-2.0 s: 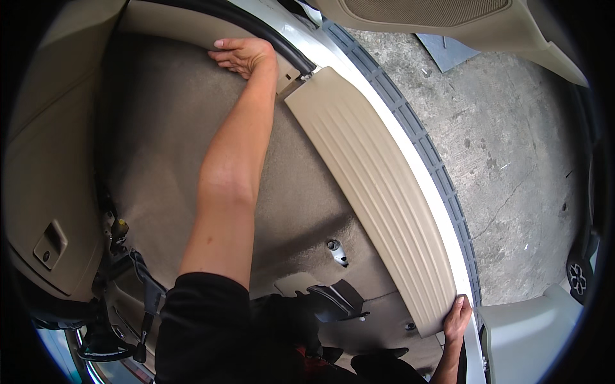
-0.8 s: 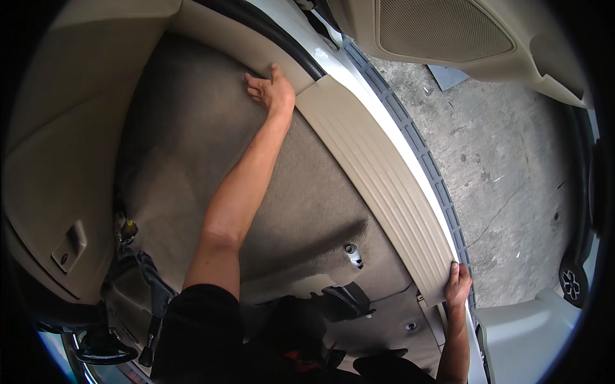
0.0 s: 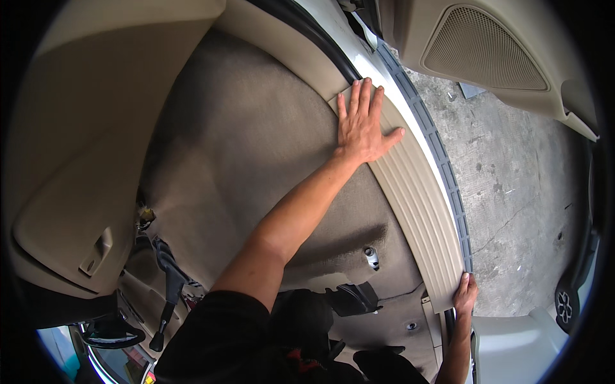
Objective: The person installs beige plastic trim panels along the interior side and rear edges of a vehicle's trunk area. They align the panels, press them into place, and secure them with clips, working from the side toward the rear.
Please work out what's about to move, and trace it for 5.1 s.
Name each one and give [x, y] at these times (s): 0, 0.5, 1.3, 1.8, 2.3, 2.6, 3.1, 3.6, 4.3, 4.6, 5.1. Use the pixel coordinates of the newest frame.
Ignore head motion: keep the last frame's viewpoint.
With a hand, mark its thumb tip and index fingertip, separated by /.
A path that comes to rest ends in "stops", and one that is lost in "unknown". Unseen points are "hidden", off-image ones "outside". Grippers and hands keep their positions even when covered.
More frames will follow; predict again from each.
beige ribbed door sill trim panel: [415, 190] [420, 189] [404, 207] [393, 201] [395, 201] [396, 228] [379, 245] [393, 245] [417, 227] [428, 242] [432, 256]
left hand: [400, 133]/[376, 88] [404, 132]/[373, 87] [362, 119]/[340, 85] [328, 120]/[310, 94] [335, 120]/[315, 92] [313, 106]/[300, 82] [292, 85]/[295, 73] [322, 107]/[322, 91] [435, 255]/[447, 239] stops
right hand: [468, 274]/[463, 281] [474, 267]/[468, 274] [439, 278]/[442, 284] [434, 288]/[440, 287] [437, 292]/[440, 293] [424, 296]/[443, 289] [426, 294]/[445, 288] [434, 286]/[443, 285] [440, 273]/[445, 272] [451, 274]/[459, 274] [435, 281]/[452, 280]

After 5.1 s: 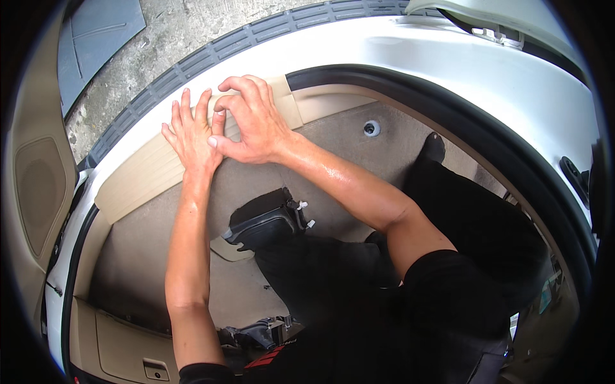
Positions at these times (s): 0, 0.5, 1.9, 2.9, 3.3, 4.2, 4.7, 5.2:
beige ribbed door sill trim panel: [175, 158] [152, 162] [168, 160] [183, 148] [176, 138] [157, 165] [144, 188] [143, 190]
left hand: [223, 111]/[210, 91] [230, 108]/[209, 86] [157, 149]/[137, 140] [158, 151]/[140, 141] [159, 149]/[143, 137] [118, 190]/[111, 202] [124, 188]/[110, 200] [124, 188]/[111, 203]
right hand: [210, 146]/[213, 111] [216, 138]/[209, 78] [157, 145]/[138, 98] [224, 115]/[230, 67] [234, 105]/[235, 65] [89, 210]/[97, 201] [89, 197]/[101, 193] [88, 204]/[96, 199]

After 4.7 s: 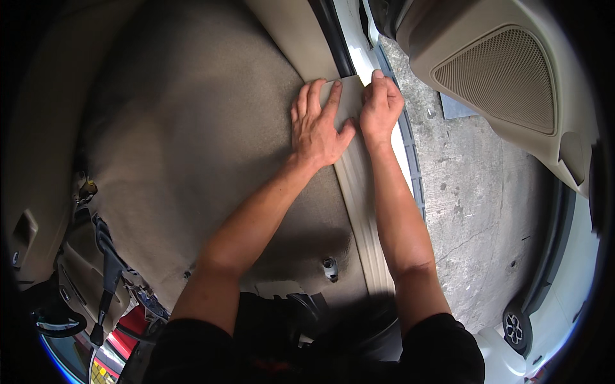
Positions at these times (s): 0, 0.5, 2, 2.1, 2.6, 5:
beige ribbed door sill trim panel: [361, 197] [358, 193] [349, 127] [351, 109] [349, 120] [368, 183]
left hand: [348, 123]/[336, 85] [348, 124]/[331, 82] [351, 164]/[340, 129] [349, 171]/[348, 142] [344, 171]/[342, 157] [359, 176]/[359, 149]
right hand: [374, 70]/[367, 94] [358, 49]/[358, 71] [347, 50]/[349, 59] [349, 45]/[355, 57] [343, 52]/[354, 67] outside/[365, 22]

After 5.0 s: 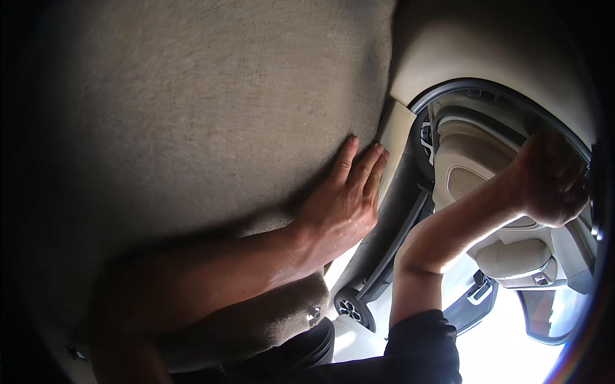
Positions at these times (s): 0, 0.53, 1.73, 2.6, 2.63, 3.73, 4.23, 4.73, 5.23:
beige ribbed door sill trim panel: [370, 221] [378, 189] [352, 208] [345, 224] [346, 225] [334, 221] [347, 230] stops
left hand: [356, 208]/[362, 176] [358, 208]/[362, 184] [416, 63]/[384, 46] [362, 123]/[373, 78] [362, 126]/[375, 80] [354, 134]/[368, 83] [344, 190]/[359, 142] [336, 193]/[349, 144] [331, 196]/[352, 152]
right hand: [536, 141]/[515, 155] [452, 60]/[474, 54] [395, 96]/[391, 87] [380, 90]/[378, 80] [382, 90]/[378, 79] [360, 96]/[387, 99] [407, 117]/[408, 105] [488, 90]/[468, 109] [427, 84]/[417, 102]

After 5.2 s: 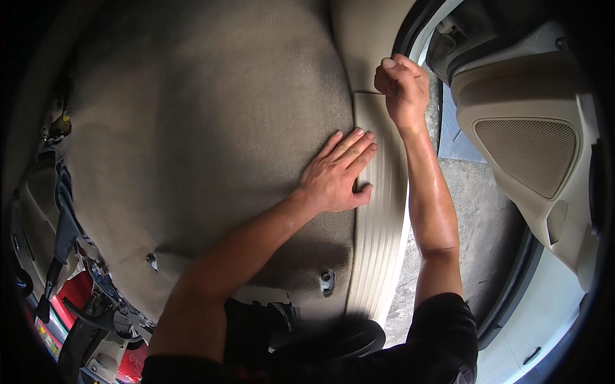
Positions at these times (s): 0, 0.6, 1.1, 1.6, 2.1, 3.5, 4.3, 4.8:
left hand: [366, 189]/[372, 147] [364, 175]/[357, 135] [370, 109]/[364, 82] [381, 111]/[367, 90] [374, 112]/[362, 91] [362, 99]/[360, 90] stops
right hand: [380, 67]/[386, 85] [354, 102]/[368, 90] [384, 84]/[379, 78] [395, 94]/[397, 90] [382, 97]/[380, 88] [376, 99]/[376, 90] [365, 87]/[379, 96] [366, 87]/[370, 88]

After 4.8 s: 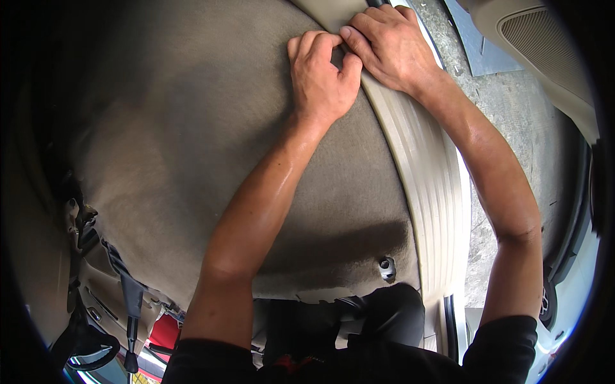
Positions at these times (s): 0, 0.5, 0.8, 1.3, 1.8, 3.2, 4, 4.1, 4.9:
beige ribbed door sill trim panel: [428, 178] [429, 172] [429, 175] [430, 178] [429, 173] [414, 195] [407, 186] [407, 186] [415, 192]
left hand: [352, 50]/[342, 42] [339, 52]/[338, 50] [351, 49]/[342, 47] [351, 46]/[344, 43] [347, 45]/[341, 45] [393, 35]/[354, 27] [364, 27]/[335, 34] [358, 26]/[335, 35] [357, 55]/[340, 58]
right hand: [349, 33]/[356, 32] [341, 37]/[351, 36] [346, 38]/[352, 32] [362, 49]/[361, 38] outside [393, 94]/[428, 78] [408, 89]/[421, 80] [408, 88]/[422, 80] [445, 169]/[436, 175]

